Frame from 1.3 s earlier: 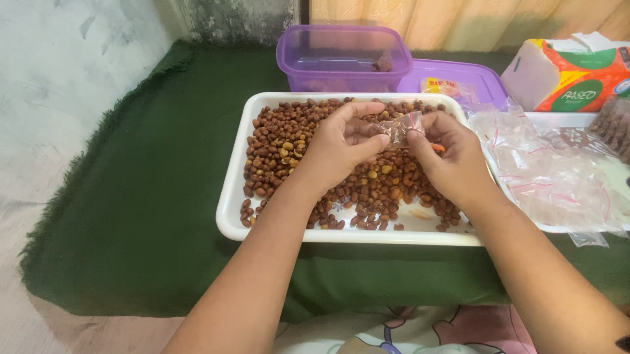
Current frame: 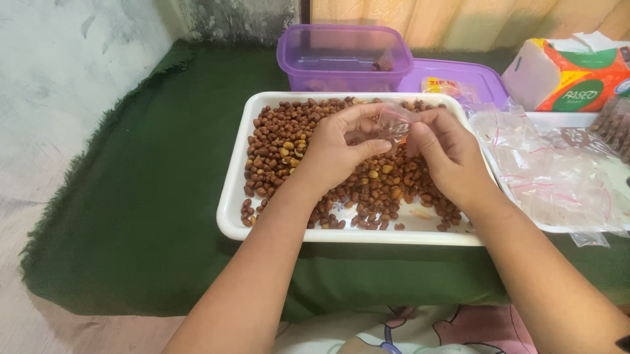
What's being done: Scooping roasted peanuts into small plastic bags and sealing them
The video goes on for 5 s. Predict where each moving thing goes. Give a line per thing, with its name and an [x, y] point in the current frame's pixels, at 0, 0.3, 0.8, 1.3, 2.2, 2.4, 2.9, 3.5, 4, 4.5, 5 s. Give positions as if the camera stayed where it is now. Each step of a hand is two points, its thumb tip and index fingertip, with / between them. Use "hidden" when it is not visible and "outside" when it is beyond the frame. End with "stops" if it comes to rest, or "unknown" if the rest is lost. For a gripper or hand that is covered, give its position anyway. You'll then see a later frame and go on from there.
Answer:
small clear zip bag of peanuts: [394, 125] [395, 125] [402, 128] [394, 132] [367, 120] [364, 121] [377, 127] [384, 134] [390, 141] [388, 138] [395, 130]
small orange plastic spoon: [409, 142] [417, 143] [428, 146] [428, 146] [409, 141] [408, 141] [411, 141] [428, 146] stops
left hand: [391, 146]/[388, 107] [397, 150]/[391, 108] [399, 153]/[393, 128] [393, 147]/[390, 136] [373, 126]/[374, 130] [372, 126]/[369, 136] [380, 122]/[388, 118] [399, 157]/[394, 118] [397, 164]/[397, 125] [395, 160]/[396, 115] [399, 156]/[388, 111]
right hand: [421, 123]/[408, 126] [398, 141]/[399, 139] [401, 140]/[405, 138] [402, 139]/[401, 137] [407, 135]/[404, 129] [406, 136]/[404, 129] [405, 136]/[403, 132] [399, 142]/[400, 139] [405, 138]/[407, 139] [400, 139]/[402, 140] [407, 134]/[410, 139]

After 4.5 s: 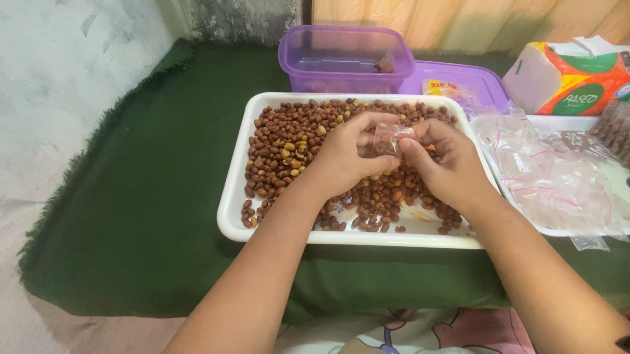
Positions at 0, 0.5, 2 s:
left hand: [396, 161]/[397, 117] [401, 158]/[389, 113] [390, 129]/[392, 127]

